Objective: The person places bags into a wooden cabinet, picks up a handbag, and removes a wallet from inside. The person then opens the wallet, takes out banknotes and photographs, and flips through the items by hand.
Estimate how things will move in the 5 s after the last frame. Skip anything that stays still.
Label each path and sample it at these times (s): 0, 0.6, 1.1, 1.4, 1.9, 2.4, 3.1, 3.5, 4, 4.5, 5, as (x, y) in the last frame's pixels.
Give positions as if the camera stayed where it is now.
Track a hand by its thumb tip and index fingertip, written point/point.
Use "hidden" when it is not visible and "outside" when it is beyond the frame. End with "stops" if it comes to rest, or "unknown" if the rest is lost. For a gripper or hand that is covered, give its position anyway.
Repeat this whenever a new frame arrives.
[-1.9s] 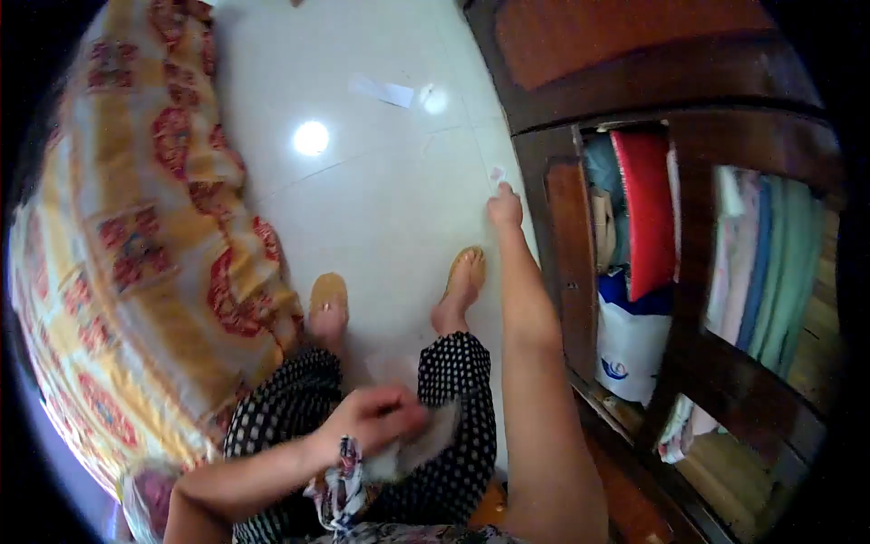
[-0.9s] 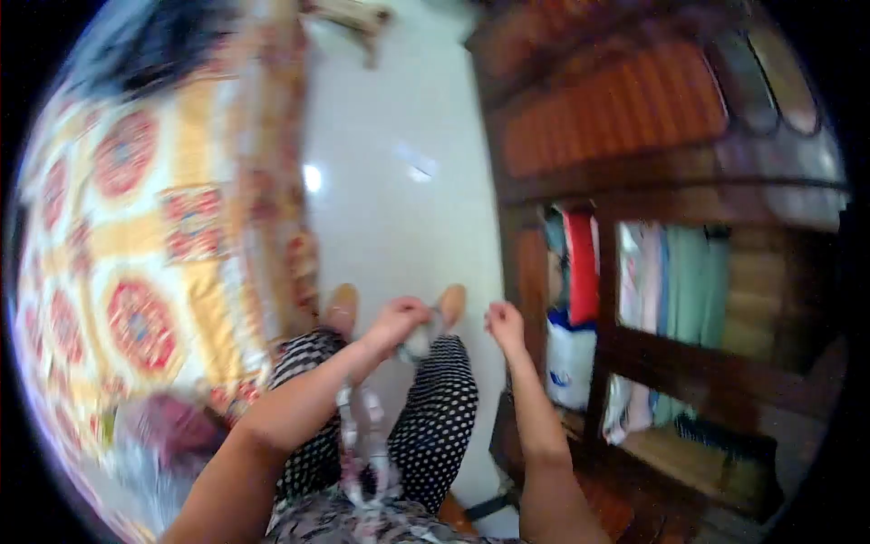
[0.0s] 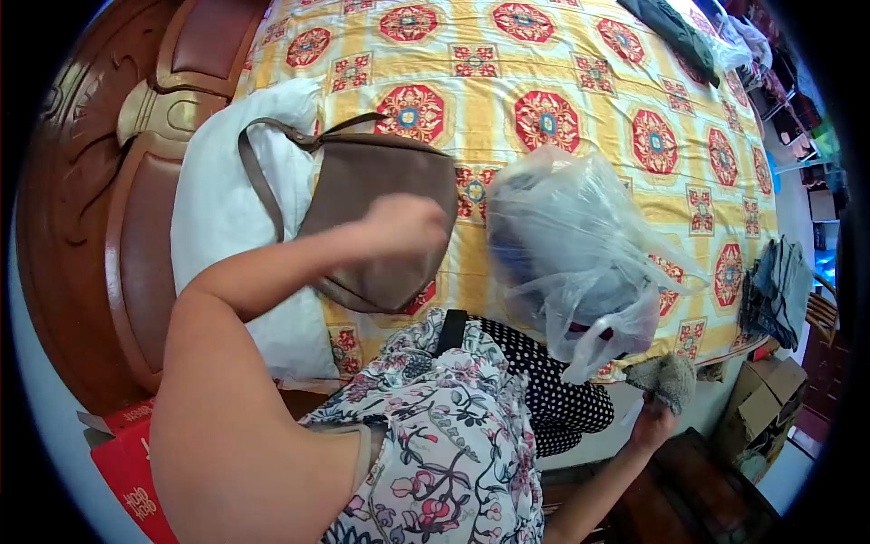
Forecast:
brown leather handbag: (378, 218) (386, 226) (444, 179) (738, 254) (725, 474) (630, 523) (581, 474) (570, 433) (566, 441) (606, 521) (557, 426)
gray knit socks: (663, 378) (647, 400) (642, 409) (620, 455) (556, 518) (555, 498) (478, 519) (487, 480) (480, 469) outside (477, 472)
left hand: (436, 235)/(435, 224) (338, 193)/(334, 194) (429, 93)/(439, 74) (732, 157)/(758, 149) (753, 491)/(757, 484) (697, 509)/(693, 509) (606, 439)/(594, 434) (618, 390)/(626, 376) (589, 404)/(590, 397) (656, 486)/(646, 482) (574, 371)/(573, 366)
right hand: (664, 398)/(677, 378) (648, 422)/(661, 409) (630, 425)/(646, 411) (620, 465)/(640, 450) (586, 522)/(571, 513) (569, 530)/(587, 500) (511, 526)/(520, 512) (511, 477)/(511, 473) (507, 469)/(510, 464) outside (503, 470)/(511, 469)

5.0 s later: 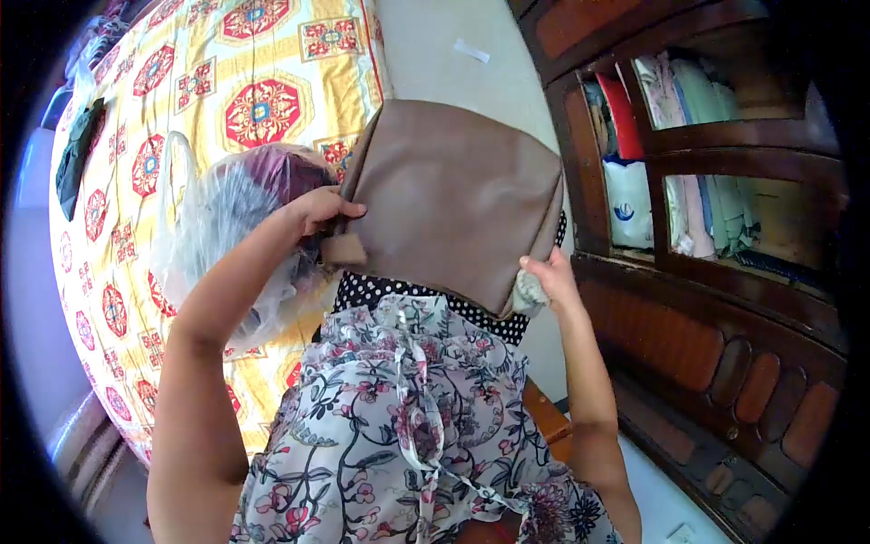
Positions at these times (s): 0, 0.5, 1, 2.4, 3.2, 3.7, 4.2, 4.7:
brown leather handbag: (451, 204) (465, 205) (457, 217) (359, 185) (382, 202) (325, 206) stops
gold wallet: hidden hidden hidden hidden (436, 262) (322, 114) (407, 129) (369, 137)
gray knit socks: (529, 292) (571, 278) (606, 239) (490, 249) (540, 230) (446, 283) (451, 277) (435, 252)
left hand: (367, 208)/(370, 201) (398, 252)/(400, 187) (396, 139)/(390, 128) (443, 153)/(445, 151) (382, 267)/(408, 232) (255, 117)/(305, 91) (361, 102)/(405, 90) (365, 121)/(419, 107)
right hand: (523, 260)/(528, 242) (558, 240)/(549, 238) (580, 195)/(566, 199) (438, 188)/(466, 182) (495, 173)/(508, 175) (387, 257)/(405, 237) (414, 233)/(429, 169) (402, 219)/(431, 158)

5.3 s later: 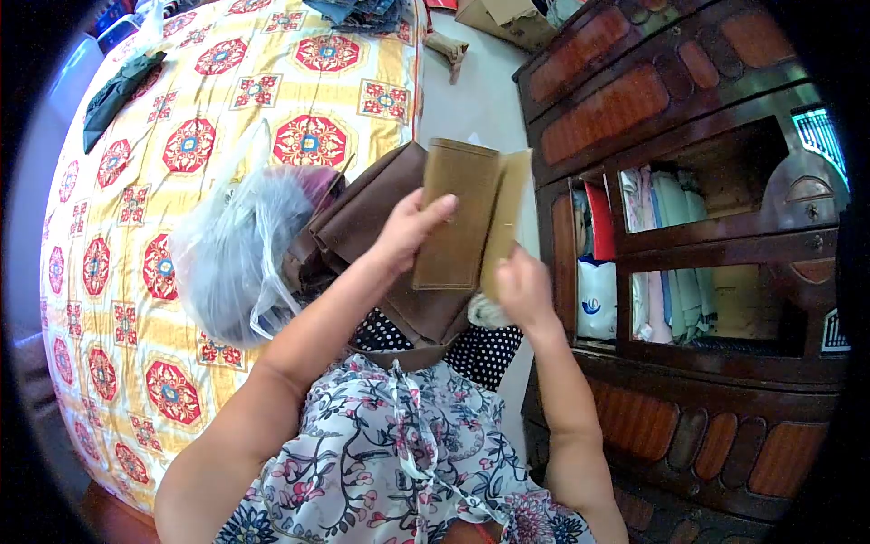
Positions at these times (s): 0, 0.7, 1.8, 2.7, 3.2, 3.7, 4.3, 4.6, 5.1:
gold wallet: (465, 220) (510, 252) (479, 234) (369, 219) (451, 244) (452, 260) (454, 249) (462, 246) (468, 253)
gray knit socks: (489, 310) (556, 354) (540, 334) (383, 236) stops
left hand: (451, 199)/(456, 195) (482, 240)/(490, 214) (443, 218)/(452, 193) (372, 206)/(393, 199) (431, 230)/(433, 201) (445, 251)/(428, 205) (452, 231)/(429, 196) (458, 230)/(436, 203) (468, 214)/(460, 207)
right hand: (496, 265)/(503, 239) (560, 304)/(550, 287) (559, 277)/(545, 268) (491, 275)/(486, 261) (487, 246)/(495, 243) (480, 225)/(489, 203) (469, 260)/(478, 255) (470, 268)/(479, 267) (481, 232)/(483, 227)

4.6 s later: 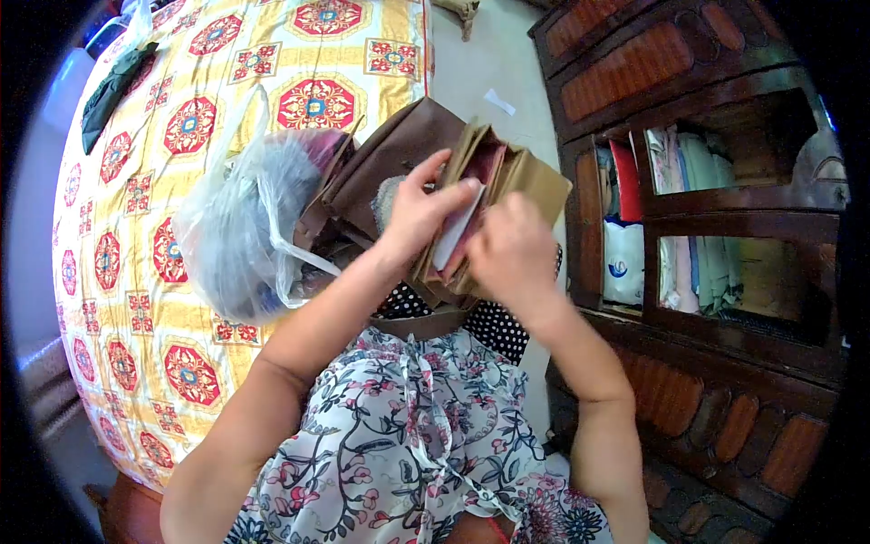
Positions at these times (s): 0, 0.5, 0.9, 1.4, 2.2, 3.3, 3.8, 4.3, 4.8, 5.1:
gold wallet: (478, 207) (484, 214) (491, 197) (508, 157) (511, 166) (485, 207) (487, 209) (480, 222) (478, 229) (478, 219)
left hand: (473, 188)/(449, 160) (482, 170)/(474, 164) (488, 170)/(466, 152) (515, 181)/(454, 111) (499, 147)/(472, 119) (465, 212)/(467, 172) (477, 221)/(463, 154) (460, 230)/(472, 186) (460, 237)/(474, 190) (466, 233)/(451, 175)
right hand: (487, 230)/(497, 229) (498, 190)/(500, 184) (488, 244)/(488, 233) (533, 202)/(528, 200) (488, 251)/(486, 241) (523, 239)/(513, 229) (515, 235)/(491, 201) (520, 246)/(510, 229) (528, 239)/(516, 226) (497, 234)/(503, 216)

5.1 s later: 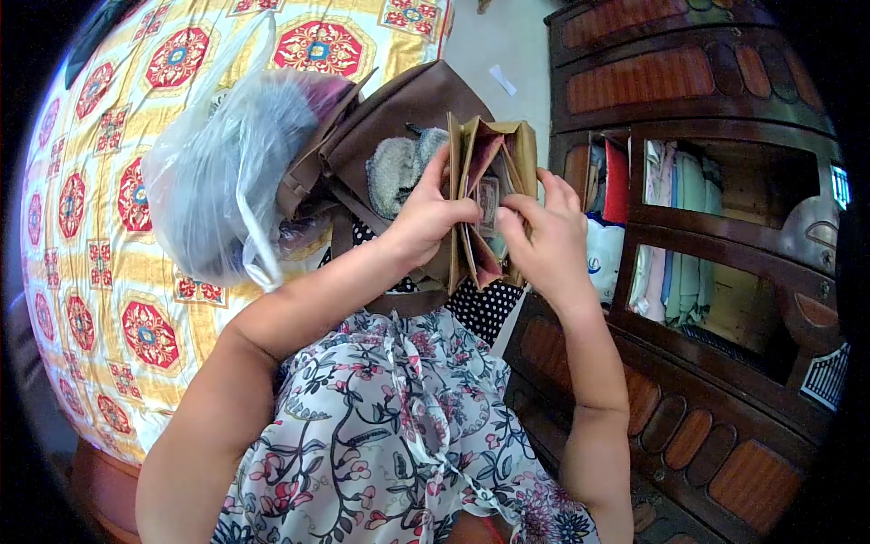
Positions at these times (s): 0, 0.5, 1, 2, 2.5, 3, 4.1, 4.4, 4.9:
gold wallet: (489, 201) (478, 177) (499, 165) (471, 176) (479, 166) (466, 186) (489, 211) stops
large blue banknote: (502, 231) (488, 211) (501, 218) hidden hidden (503, 191) (494, 192) (503, 192) (518, 205)
bundle of small banknotes and photos: (487, 204) hidden hidden hidden hidden (490, 200) (487, 222) (492, 217) (492, 225)
left hand: (477, 214)/(466, 148) (472, 206)/(434, 135) (484, 201)/(450, 131) (472, 181)/(428, 136) (485, 209)/(443, 142) (473, 195)/(431, 146) (486, 217)/(487, 210) (483, 215)/(486, 200) (497, 217)/(508, 196)
right hand: (508, 220)/(515, 203) (473, 214)/(497, 191) (477, 218)/(510, 190) (468, 203)/(491, 163) (474, 211)/(487, 185) (496, 201)/(501, 185) (518, 214)/(504, 213) (536, 210)/(523, 208) (550, 219)/(541, 213)

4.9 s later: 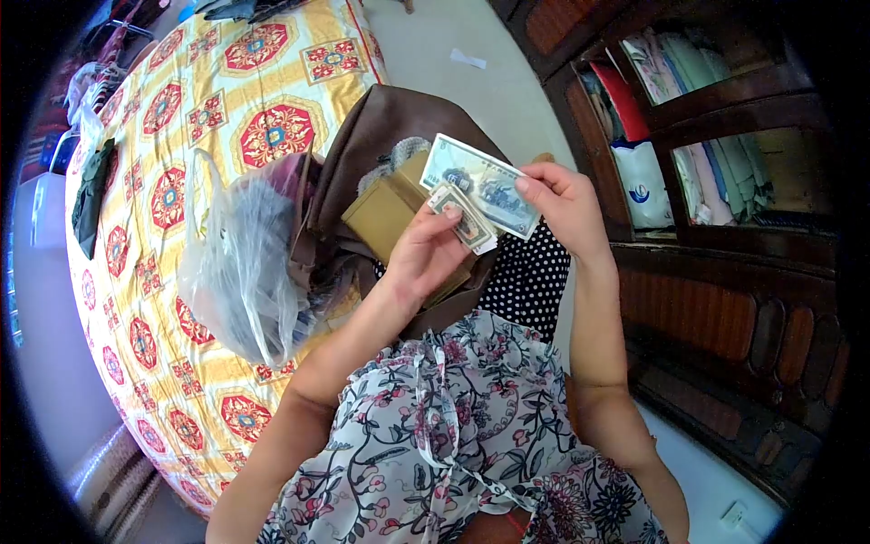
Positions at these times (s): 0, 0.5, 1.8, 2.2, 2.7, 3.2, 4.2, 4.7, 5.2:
large blue banknote: (483, 185) (492, 182) (492, 184) (555, 215) (548, 234) (541, 238) (527, 214) stops
bundle of small banknotes and photos: (462, 219) (459, 222) (459, 223) (487, 248) (506, 269) (514, 282) (477, 257) stops
left hand: (459, 211)/(467, 182) (457, 218)/(463, 189) (455, 218)/(462, 191) (483, 250)/(495, 225) (501, 269)/(518, 247) (513, 282)/(529, 263) (473, 252)/(485, 229) stops
right hand: (521, 182)/(513, 179) (538, 179)/(527, 173) (539, 189)/(527, 180) (555, 178)/(569, 188) (539, 207)/(558, 215) (526, 210)/(543, 216) (562, 211)/(554, 205) (562, 207)/(550, 204) (579, 191)/(555, 200)

